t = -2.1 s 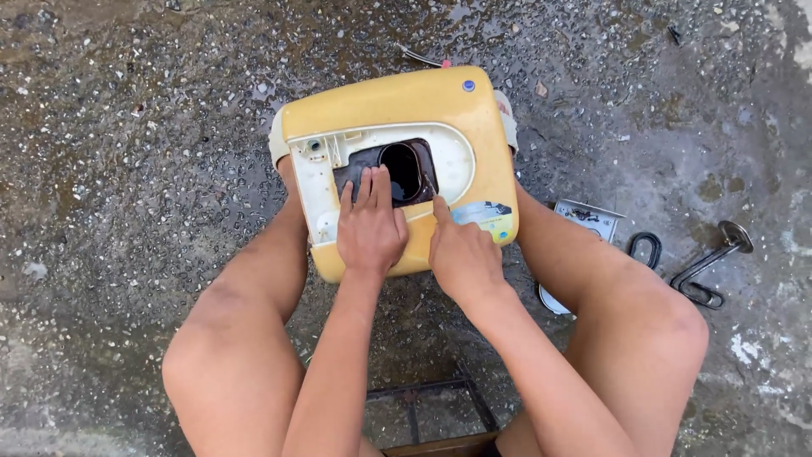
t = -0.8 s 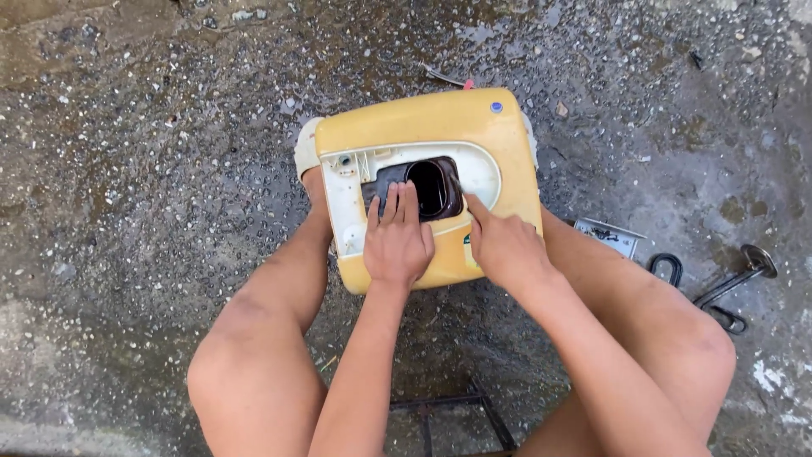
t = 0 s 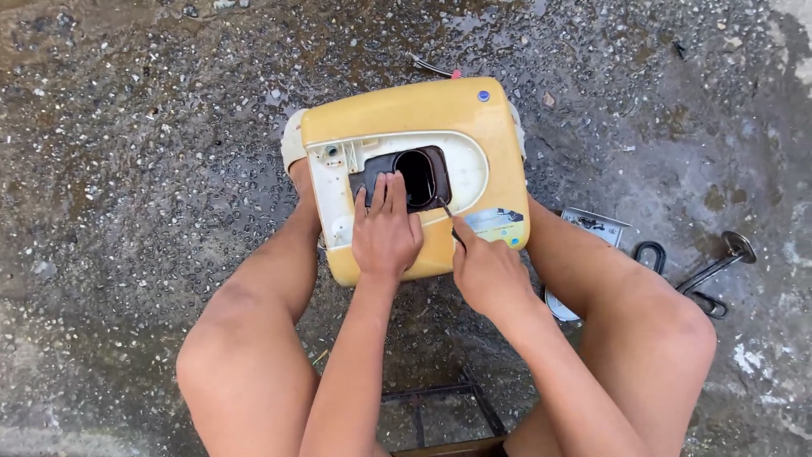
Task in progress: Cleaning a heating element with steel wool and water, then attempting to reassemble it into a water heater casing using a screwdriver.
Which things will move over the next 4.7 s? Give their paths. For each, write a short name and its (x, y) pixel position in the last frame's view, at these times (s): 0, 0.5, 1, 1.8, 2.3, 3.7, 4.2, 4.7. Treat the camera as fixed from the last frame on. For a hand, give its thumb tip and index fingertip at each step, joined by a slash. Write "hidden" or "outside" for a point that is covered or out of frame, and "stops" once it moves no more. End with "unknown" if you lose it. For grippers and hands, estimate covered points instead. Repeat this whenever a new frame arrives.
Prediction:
yellow water heater casing: (415, 179) (415, 179) (414, 182) (394, 200) (427, 159) (419, 145) (409, 140) (417, 148)
black and orange screwdriver: (450, 216) (455, 218) (527, 204) (432, 77) (540, 183) (496, 153) (494, 134) (499, 145)
braided metal hose with red valve: (433, 69) (433, 69) (433, 69) (433, 69) (433, 69) (433, 69) (342, 247) (350, 259)
left hand: (408, 211)/(397, 172) (400, 207)/(391, 162) (400, 136)/(374, 89) (408, 272)/(346, 280) (512, 250)/(453, 243) (299, 256)/(291, 248) (217, 160)/(231, 152) (202, 170)/(212, 154)
right hand: (463, 239)/(459, 218) (461, 237)/(460, 213) (502, 224)/(519, 218) (430, 117)/(432, 100) (522, 201)/(525, 195) (500, 175)/(511, 158) (511, 169)/(514, 156) (509, 166)/(515, 154)

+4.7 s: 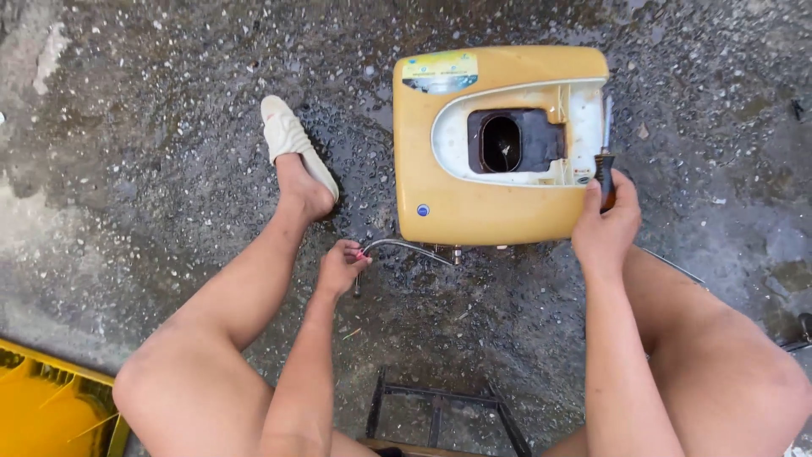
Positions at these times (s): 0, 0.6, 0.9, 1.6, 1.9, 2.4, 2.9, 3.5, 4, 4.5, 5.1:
black and orange screwdriver: (604, 159) (606, 168) (601, 162) (590, 161) (577, 154) (601, 128) (601, 128) (601, 128) hidden hidden hidden
braided metal hose with red valve: (401, 244) (392, 306) (391, 296) (389, 294) (388, 294) (385, 289) (398, 275) (402, 280) (405, 282) (407, 286) (415, 289)
left hand: (279, 124)/(291, 110) (440, 278)/(426, 275) (448, 274)/(442, 269) (463, 260)/(449, 267) (466, 262)/(453, 269) (452, 272)/(447, 267) (408, 246)/(414, 258) (469, 182)/(428, 121) stops
right hand: (594, 184)/(603, 173) (591, 190)/(599, 177) (585, 186)/(594, 172) (574, 188)/(587, 174) (566, 174)/(583, 165) (468, 270)/(476, 265) (460, 257)/(455, 257) (445, 261)/(444, 260) (441, 261)/(440, 259) (445, 265)/(447, 263) (453, 269)/(453, 268)

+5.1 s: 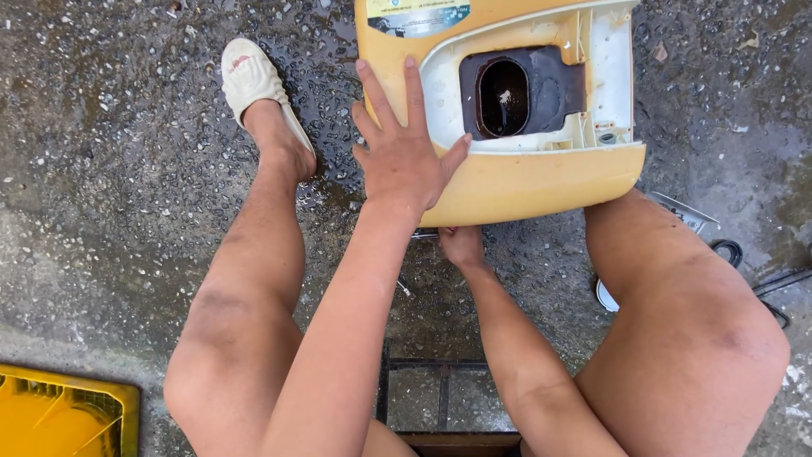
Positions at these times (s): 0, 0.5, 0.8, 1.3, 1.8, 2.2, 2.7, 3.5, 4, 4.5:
braided metal hose with red valve: (406, 260) (426, 235) (430, 233) (415, 234) (416, 230) (405, 251) (398, 246) (382, 251) (395, 252) (417, 248)
right hand: (446, 231)/(446, 230) (447, 233)/(448, 230) (449, 231)/(449, 233) (455, 226)/(448, 222) (460, 223)/(449, 219) (461, 224)/(448, 222) (462, 230)/(451, 221) (449, 228)/(436, 218) stops

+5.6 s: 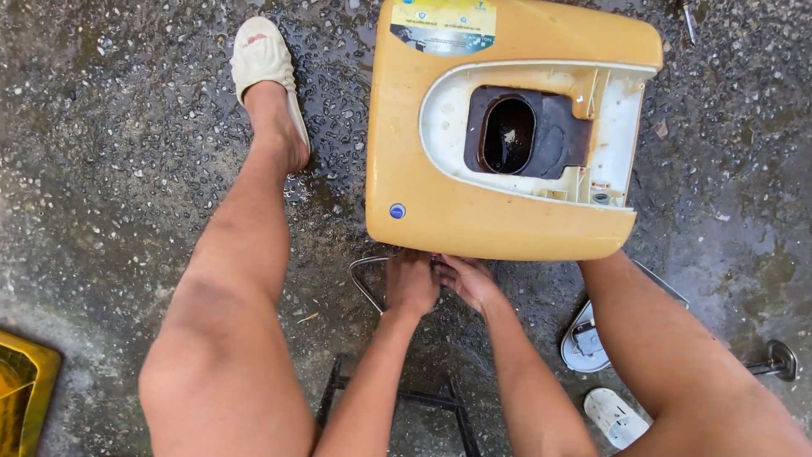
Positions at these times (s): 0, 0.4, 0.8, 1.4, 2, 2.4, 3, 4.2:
black and orange screwdriver: (689, 20) (689, 20) (689, 20) outside outside outside (502, 126) (469, 104)
braided metal hose with red valve: (355, 269) (359, 263) (373, 244) stops
left hand: (431, 270)/(424, 250) (439, 251)/(435, 255) (312, 144)/(306, 122) outside outside (546, 24)/(548, 23) (402, 60)/(383, 12) (414, 91)/(411, 29)
right hand: (443, 254)/(440, 254) (453, 269)/(451, 267) (711, 110)/(696, 113) (635, 18)/(647, 17) outside (687, 17)/outside (513, 153)/(502, 121) (470, 147)/(474, 110)

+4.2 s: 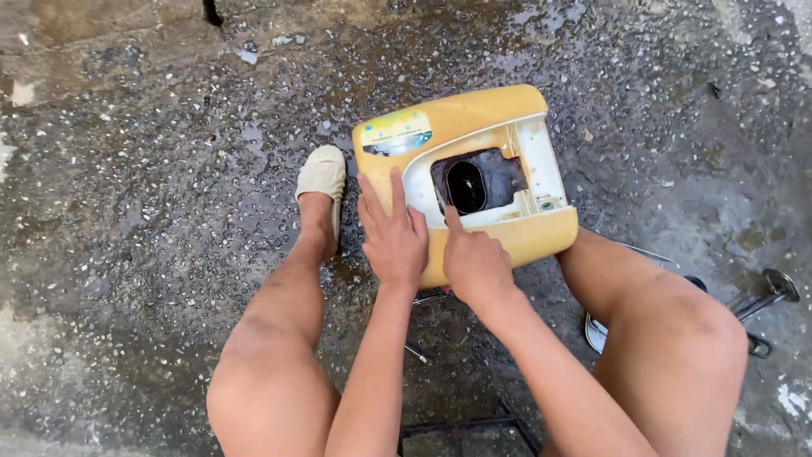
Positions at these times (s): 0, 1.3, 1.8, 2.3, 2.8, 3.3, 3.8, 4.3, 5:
left hand: (409, 205)/(398, 168) (410, 204)/(399, 164) (412, 204)/(401, 164) (409, 201)/(399, 161) (410, 201)/(399, 162) (409, 202)/(399, 163) (409, 204)/(398, 165) (414, 208)/(398, 169) (439, 227)/(432, 210)
right hand: (456, 231)/(452, 205) (458, 224)/(452, 196) (456, 227)/(450, 199) (462, 231)/(457, 201) (462, 229)/(456, 203) (459, 237)/(455, 206) (460, 236)/(458, 202) (458, 223)/(463, 194) (473, 229)/(500, 188)

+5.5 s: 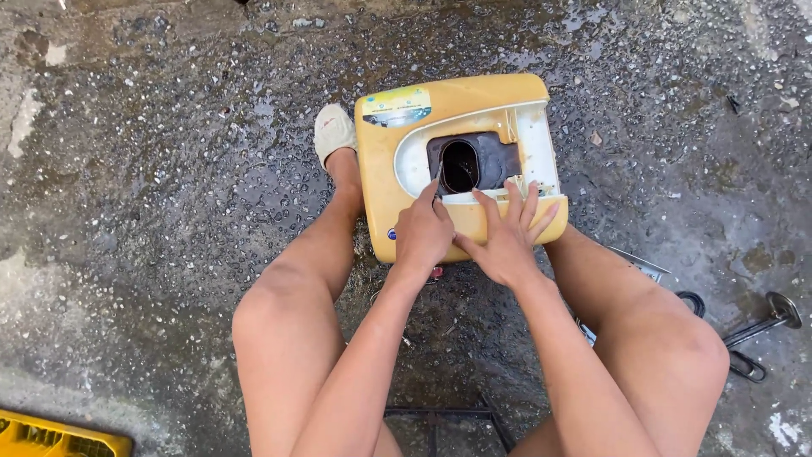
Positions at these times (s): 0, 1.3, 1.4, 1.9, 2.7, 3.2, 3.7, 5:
black and orange screwdriver: (436, 185) (434, 164) (430, 162) (427, 151) (427, 141) (431, 131) (456, 136) (447, 138)
left hand: (437, 205)/(436, 189) (427, 180)/(430, 166) (423, 172)/(429, 163) (418, 161)/(429, 151) (408, 141)/(430, 138) (405, 138)/(426, 135) (436, 141)/(449, 140) (434, 146)/(444, 142)

